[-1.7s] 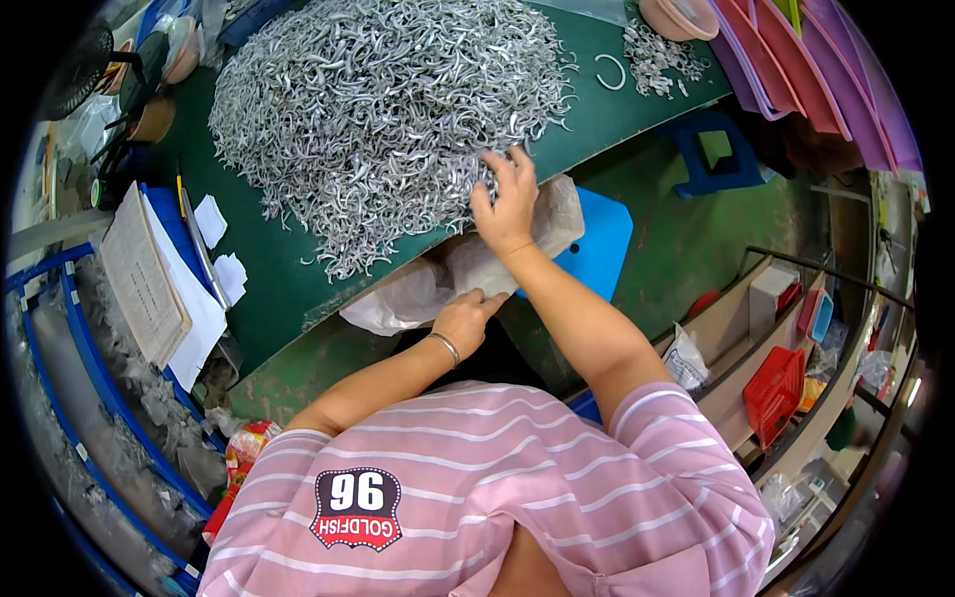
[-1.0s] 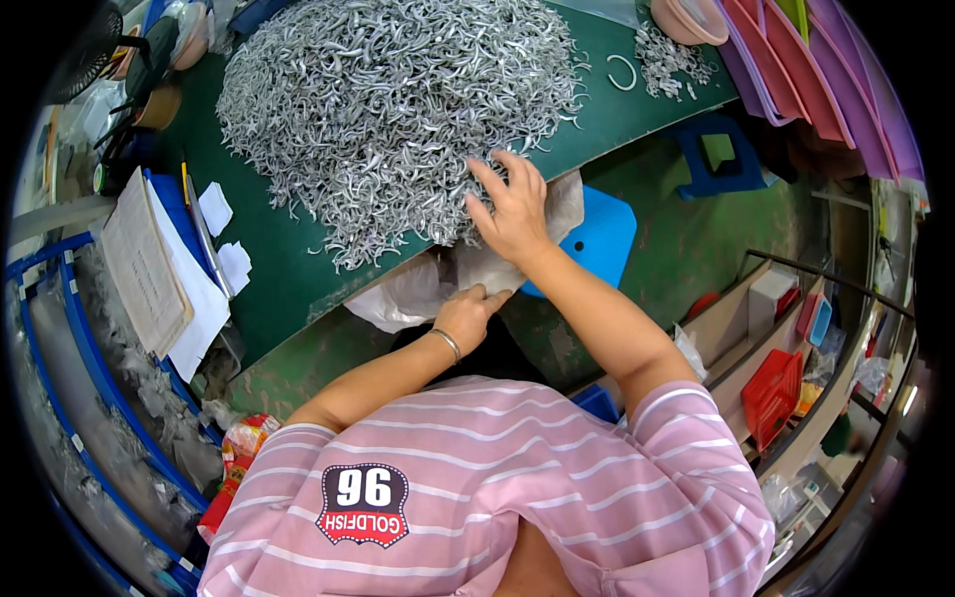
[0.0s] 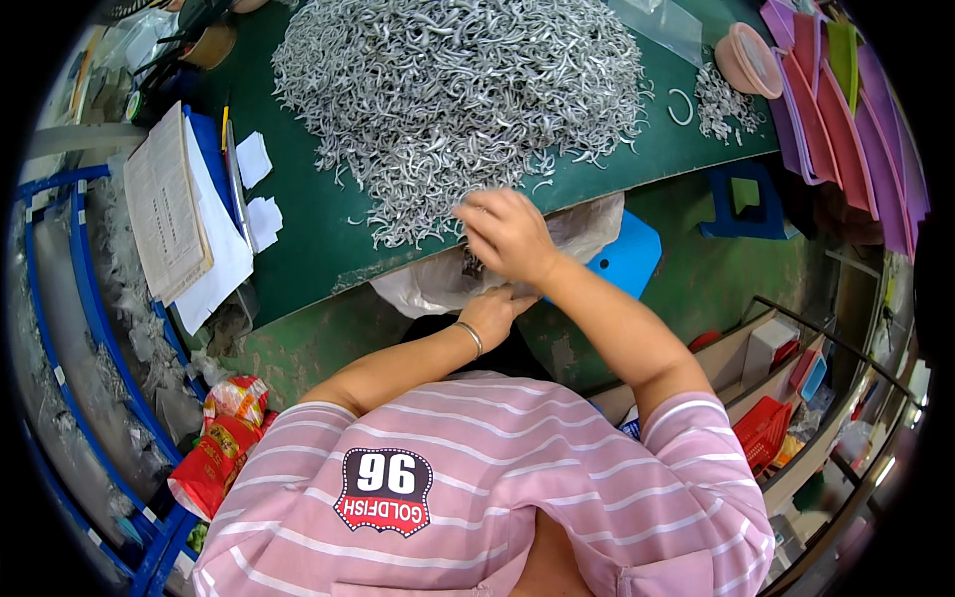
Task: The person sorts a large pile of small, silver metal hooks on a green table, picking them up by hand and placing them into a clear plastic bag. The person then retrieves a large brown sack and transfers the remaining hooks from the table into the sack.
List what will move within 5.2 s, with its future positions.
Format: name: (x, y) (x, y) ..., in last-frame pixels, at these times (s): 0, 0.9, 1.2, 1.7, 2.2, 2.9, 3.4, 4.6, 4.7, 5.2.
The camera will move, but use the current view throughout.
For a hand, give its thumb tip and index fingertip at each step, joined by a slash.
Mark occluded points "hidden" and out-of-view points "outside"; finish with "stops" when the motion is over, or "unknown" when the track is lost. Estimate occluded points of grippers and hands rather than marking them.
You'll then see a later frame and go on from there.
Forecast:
translucent plastic bag: (463, 275) (460, 284) (486, 273) (476, 277) (480, 285) (480, 285) (494, 286) (489, 281) (489, 283) (462, 286)
left hand: (501, 315)/(534, 298) (502, 315)/(532, 298) (491, 321)/(524, 298) (497, 326)/(506, 313) (437, 288)/(435, 273) (467, 219)/(454, 195) (429, 315)/(399, 313) (407, 303)/(377, 278) (436, 313)/(416, 286) (481, 324)/(504, 313)
right hand: (475, 232)/(462, 213) (484, 272)/(472, 259) (526, 216)/(524, 199) (540, 178)/(540, 156) (521, 280)/(519, 257) (508, 199)/(513, 168) (544, 283)/(528, 259) (483, 217)/(483, 184) (485, 225)/(483, 194) (501, 288)/(485, 275)

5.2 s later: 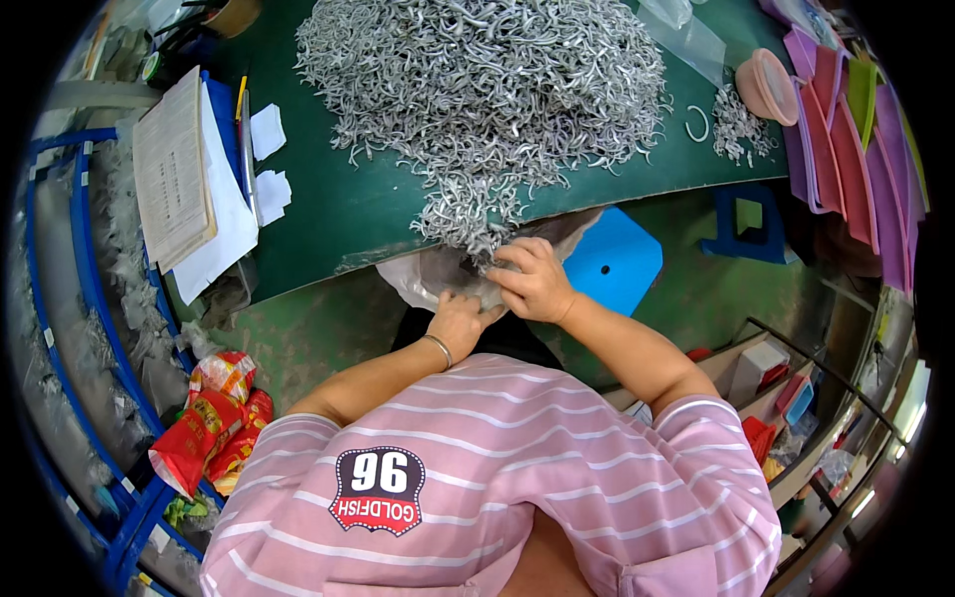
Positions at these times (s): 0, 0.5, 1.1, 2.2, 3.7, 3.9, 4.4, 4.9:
translucent plastic bag: (466, 278) (443, 275) (469, 272) (475, 268) (501, 266) (499, 260) (494, 264) (488, 273)
pile of silver metal hooks: (480, 85) (478, 85) (479, 72) (467, 55) (487, 80) (491, 78) (492, 78) (495, 84)
left hand: (480, 318)/(503, 309) (477, 317)/(498, 311) (469, 321)/(489, 316) (468, 331)/(483, 327) (468, 323)/(490, 319) (468, 320)/(490, 317) (461, 323)/(488, 318) (467, 315)/(487, 313)
right hand: (505, 284)/(490, 268) (467, 279)/(456, 262) (487, 216)/(482, 202) (519, 68)/(527, 29) (571, 157)/(601, 138) (558, 169)/(583, 150) (543, 171)/(556, 153) (533, 267)/(532, 260)

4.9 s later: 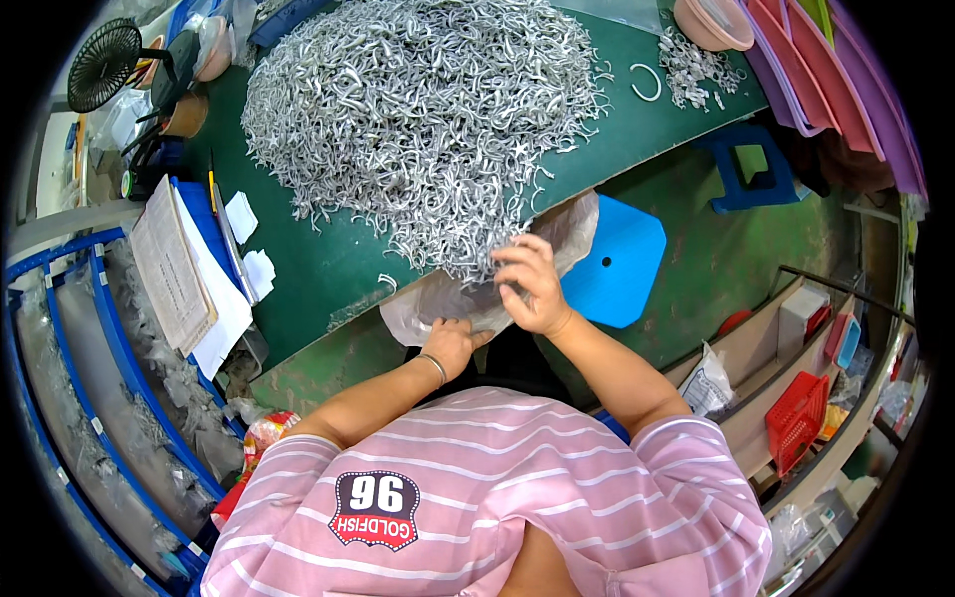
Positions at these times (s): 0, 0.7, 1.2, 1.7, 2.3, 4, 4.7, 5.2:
translucent plastic bag: (475, 298) (479, 293) (457, 297) (476, 299) (474, 300) (489, 319) (480, 305) (505, 292)
pile of silver metal hooks: (421, 116) (420, 116) (406, 108) (405, 113) (409, 117) (417, 122) (393, 102) (415, 98)
left hand: (469, 342)/(491, 335) (468, 340)/(493, 331) (470, 340)/(492, 332) (465, 339)/(491, 328) (469, 331)/(490, 324) (448, 296)/(444, 296) (374, 307)/(375, 309) (389, 302)/(383, 296)
right hand: (507, 285)/(503, 278) (470, 225)/(474, 192) (460, 285)/(440, 270) (432, 251)/(426, 230) (466, 277)/(452, 243) (473, 293)/(471, 273) (450, 250)/(434, 238) (546, 21)/(565, 18)

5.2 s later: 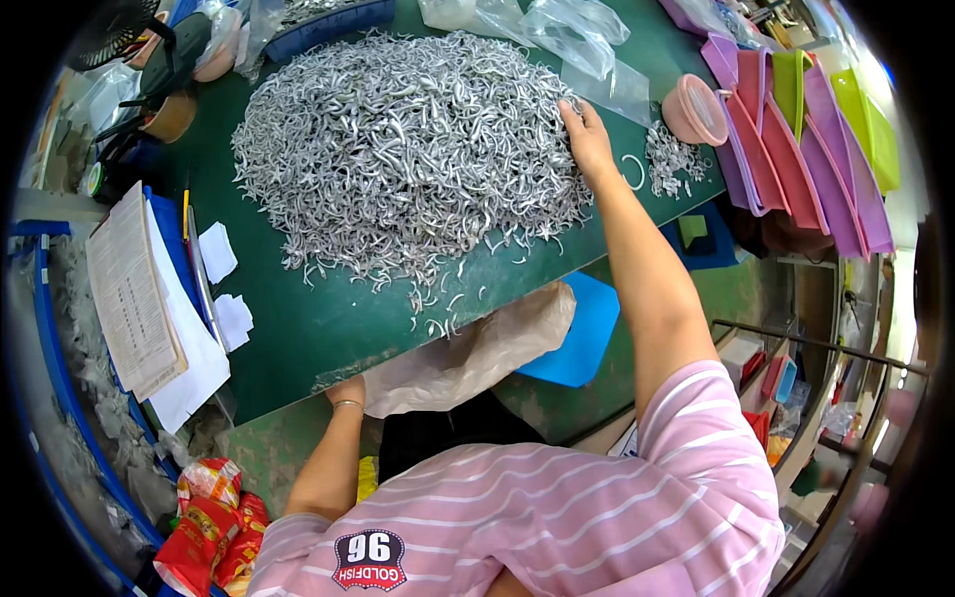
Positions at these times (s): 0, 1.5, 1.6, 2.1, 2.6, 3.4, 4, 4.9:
translucent plastic bag: (470, 355) (452, 365) (451, 361) (446, 366) (454, 362) (448, 380) (437, 382) (460, 365)
pile of silver metal hooks: (409, 154) (435, 179) (439, 182) (438, 186) (410, 183) (412, 207) (399, 197) (406, 190)
left hand: (353, 360)/(345, 353) (363, 321)/(359, 316) (359, 321)/(357, 315) (354, 325)/(355, 321) (366, 323)/(358, 318) (363, 317)/(375, 312) (369, 315)/(383, 309) (372, 315)/(385, 312)
right hand: (561, 105)/(571, 102) (515, 240)/(531, 211) (495, 262)/(508, 237) (437, 297)/(434, 278) (522, 208)/(536, 189) (430, 346)/(428, 319) (447, 383)/(442, 366) (462, 293)/(473, 264)

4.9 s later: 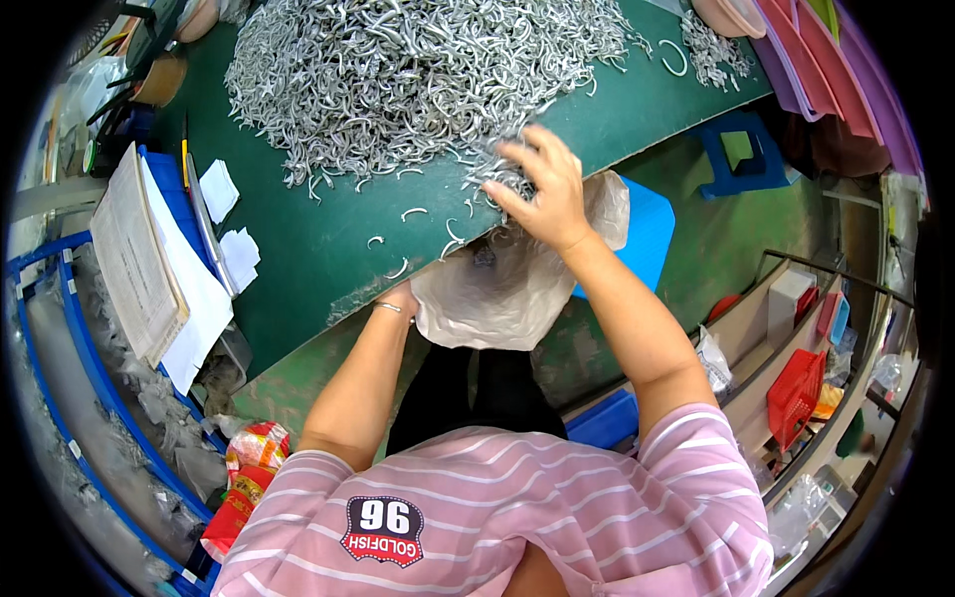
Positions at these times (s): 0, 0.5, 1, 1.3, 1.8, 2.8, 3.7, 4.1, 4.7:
translucent plastic bag: (504, 287) (513, 285) (525, 294) (527, 293) hidden hidden (502, 292) stops
pile of silver metal hooks: (418, 81) (394, 44) (418, 63) (419, 62) (417, 64) (462, 57) (432, 73) (434, 66) (427, 83)
left hand: (401, 238)/(416, 235) (407, 241)/(423, 237) (396, 260)/(408, 253) (403, 259)/(420, 251) unknown
right hand: (497, 190)/(507, 154) (496, 77)/(484, 51) outside outside outside (513, 214)/(492, 199) (561, 168)/(560, 145) (548, 197)/(551, 157) (512, 109)/(524, 47)

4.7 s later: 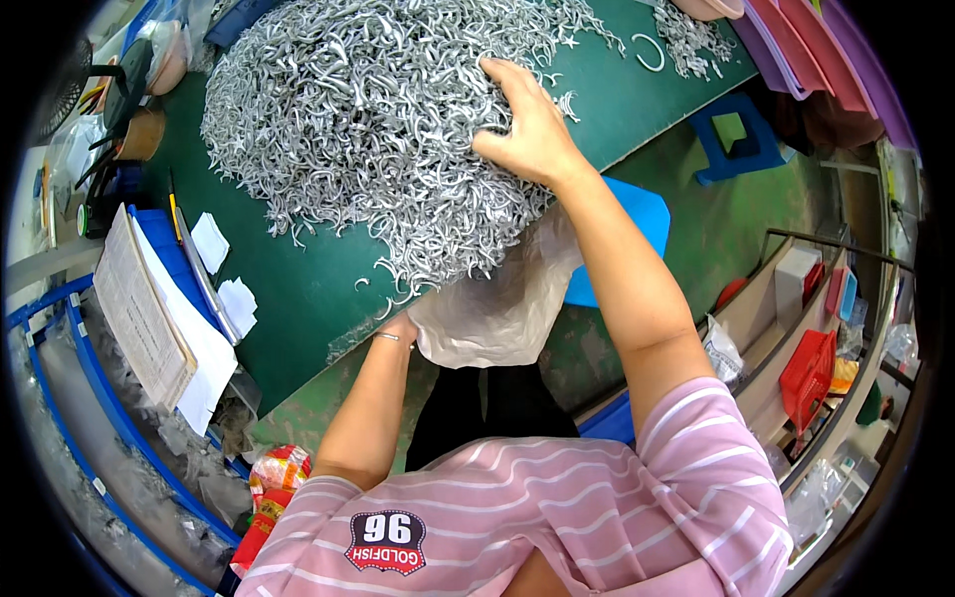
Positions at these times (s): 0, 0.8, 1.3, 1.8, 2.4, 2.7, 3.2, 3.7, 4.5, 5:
pile of silver metal hooks: (391, 116) (367, 132) (383, 111) (381, 106) (386, 98) (377, 91) (382, 103) (363, 110) (375, 117) (363, 121)
right hand: (479, 133)/(486, 65) (503, 319)/(472, 299) (444, 295)/(423, 281) (528, 133)/(528, 112) (558, 6)/outside (528, 73)/(530, 53) (515, 216)/(506, 177) (422, 239)/(395, 218) (511, 82)/(524, 44) (477, 220)/(461, 192)

